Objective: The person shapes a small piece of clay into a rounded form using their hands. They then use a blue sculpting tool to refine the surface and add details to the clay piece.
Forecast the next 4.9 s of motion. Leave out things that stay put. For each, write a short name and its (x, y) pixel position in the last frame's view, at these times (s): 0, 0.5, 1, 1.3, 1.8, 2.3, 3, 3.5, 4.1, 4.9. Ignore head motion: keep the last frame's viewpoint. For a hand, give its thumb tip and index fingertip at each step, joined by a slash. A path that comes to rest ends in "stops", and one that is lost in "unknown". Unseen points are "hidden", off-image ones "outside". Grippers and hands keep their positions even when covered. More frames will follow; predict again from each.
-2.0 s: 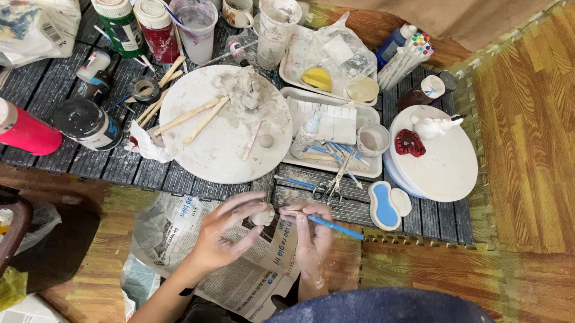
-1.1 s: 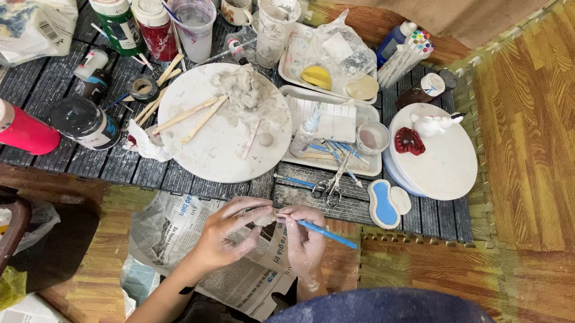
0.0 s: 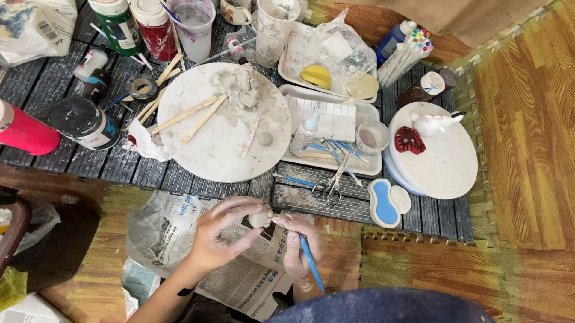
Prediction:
blue sculpting tool: (306, 251) (314, 246) (310, 248) (308, 246) (307, 243) (304, 248) (303, 239) (298, 239) (315, 242) (310, 225)
right hand: (292, 229)/(289, 223) (301, 226)/(295, 218) (296, 226)/(291, 216) (294, 225)/(291, 216) (291, 223)/(291, 215) (279, 229)/(286, 223) (281, 218)/(287, 207) (271, 223)/(284, 211) (290, 229)/(283, 226) (285, 221)/(292, 219)

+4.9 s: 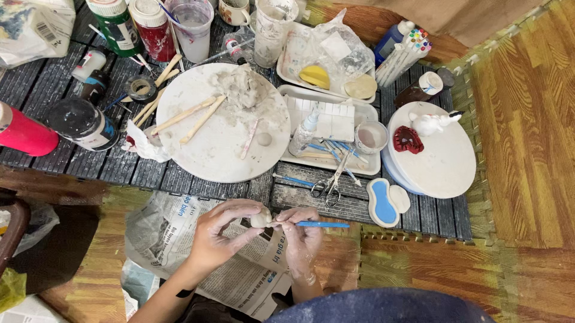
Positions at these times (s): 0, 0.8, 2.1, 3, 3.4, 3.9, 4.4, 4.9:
blue sculpting tool: (310, 224) (318, 246) (325, 238) (309, 238) (306, 241) (306, 240) (306, 241) (312, 238)
right hand: (285, 220)/(292, 219) (305, 230)/(293, 221) (308, 220)/(298, 212) (279, 230)/(285, 227) (276, 234)/(281, 230) (276, 231)/(280, 228) (277, 230)/(281, 229) (279, 228)/(284, 225)

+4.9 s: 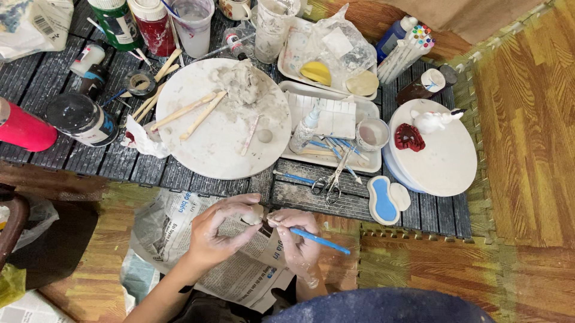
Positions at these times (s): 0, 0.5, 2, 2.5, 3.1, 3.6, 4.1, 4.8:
small gray clay figure: (252, 214) (253, 215) (259, 223) (262, 223) (258, 213) stops
blue sculpting tool: (311, 237) (304, 236) (301, 237) (303, 238) (299, 240) (302, 241) (299, 246) (293, 248)
left hand: (260, 228)/(251, 211) (260, 227)/(253, 215) (263, 236)/(259, 219) (266, 241)/(261, 220) (262, 226)/(254, 207) (261, 227)/(250, 203) (263, 223)/(256, 201) (259, 221)/(252, 203)
right hand: (278, 226)/(283, 223) (274, 226)/(278, 224) (269, 229)/(283, 215) (271, 226)/(285, 215) (272, 224)/(284, 216) (285, 220)/(287, 210) (280, 227)/(280, 225) (265, 230)/(271, 229)

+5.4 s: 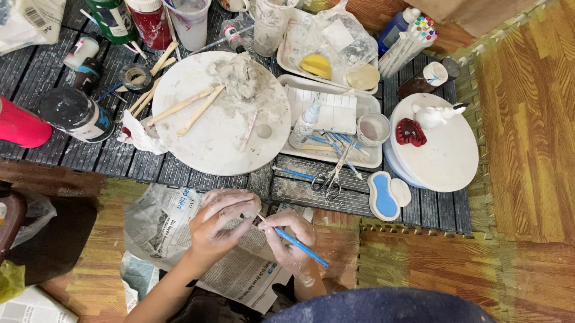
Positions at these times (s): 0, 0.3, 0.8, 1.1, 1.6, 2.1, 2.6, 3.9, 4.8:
blue sculpting tool: (293, 240) (295, 239) (298, 230) (304, 237) (306, 242) (304, 239) (302, 238) (304, 240) (318, 232)
left hand: (256, 217)/(251, 204) (253, 214)/(247, 200) (262, 225)/(258, 208) (260, 222)/(254, 202) (259, 231)/(259, 205) (261, 230)/(260, 208) stops
right hand: (266, 224)/(268, 222) (269, 224)/(271, 221) (264, 220)/(276, 206) (282, 216)/(284, 210) (276, 227)/(287, 225) (270, 224)/(282, 224) (268, 225)/(279, 225) (277, 225)/(289, 227) (296, 212)/(291, 206)

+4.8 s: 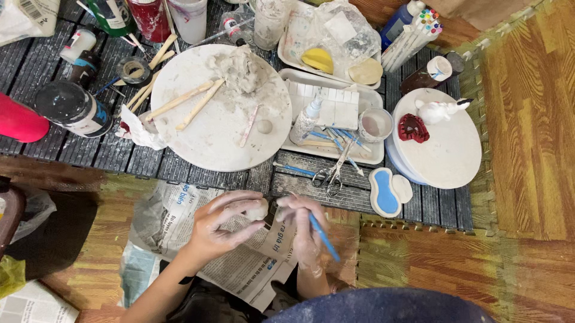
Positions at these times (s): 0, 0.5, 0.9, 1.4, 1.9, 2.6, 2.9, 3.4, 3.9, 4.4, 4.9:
blue sculpting tool: (319, 229) (298, 223) (300, 225) (314, 232) (311, 236) (302, 236) (304, 234) (305, 232) (313, 225) (303, 236) (304, 233)
right hand: (296, 208)/(292, 202) (269, 218)/(279, 200) (269, 216)/(282, 201) (294, 212)/(287, 204) (282, 224)/(288, 224) (277, 222)/(282, 220) (277, 220)/(282, 218) (280, 218)/(283, 217) (289, 209)/(285, 204) (282, 215)/(281, 212) (290, 214)/(290, 205)

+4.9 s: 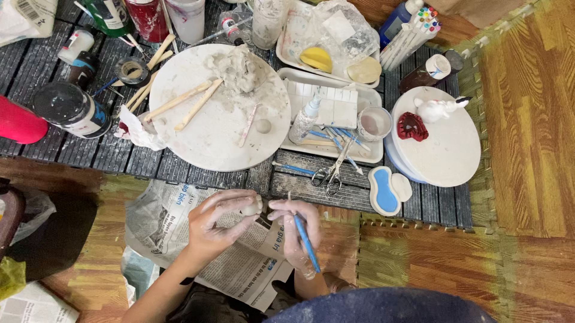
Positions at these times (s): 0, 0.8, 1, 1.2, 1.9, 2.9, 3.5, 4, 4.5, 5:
blue sculpting tool: (303, 233) (304, 235) (303, 235) (303, 233) (307, 232) (297, 222) (297, 218) (291, 229) (288, 226) (288, 224)
left hand: (258, 217)/(254, 199) (256, 216)/(255, 207) (257, 217)/(256, 208) (256, 217)/(256, 208) (255, 216)/(255, 208) (259, 223)/(248, 192) (264, 222)/(255, 192) (255, 214)/(250, 189) (251, 209)/(249, 187) (254, 212)/(252, 197)
right hand: (289, 214)/(289, 205) (281, 220)/(286, 218) (282, 219)/(285, 217) (281, 217)/(284, 216) (284, 216)/(280, 211) (268, 215)/(281, 201) (267, 211)/(281, 196) (270, 214)/(277, 207) (267, 211)/(272, 202) (266, 211)/(272, 202)

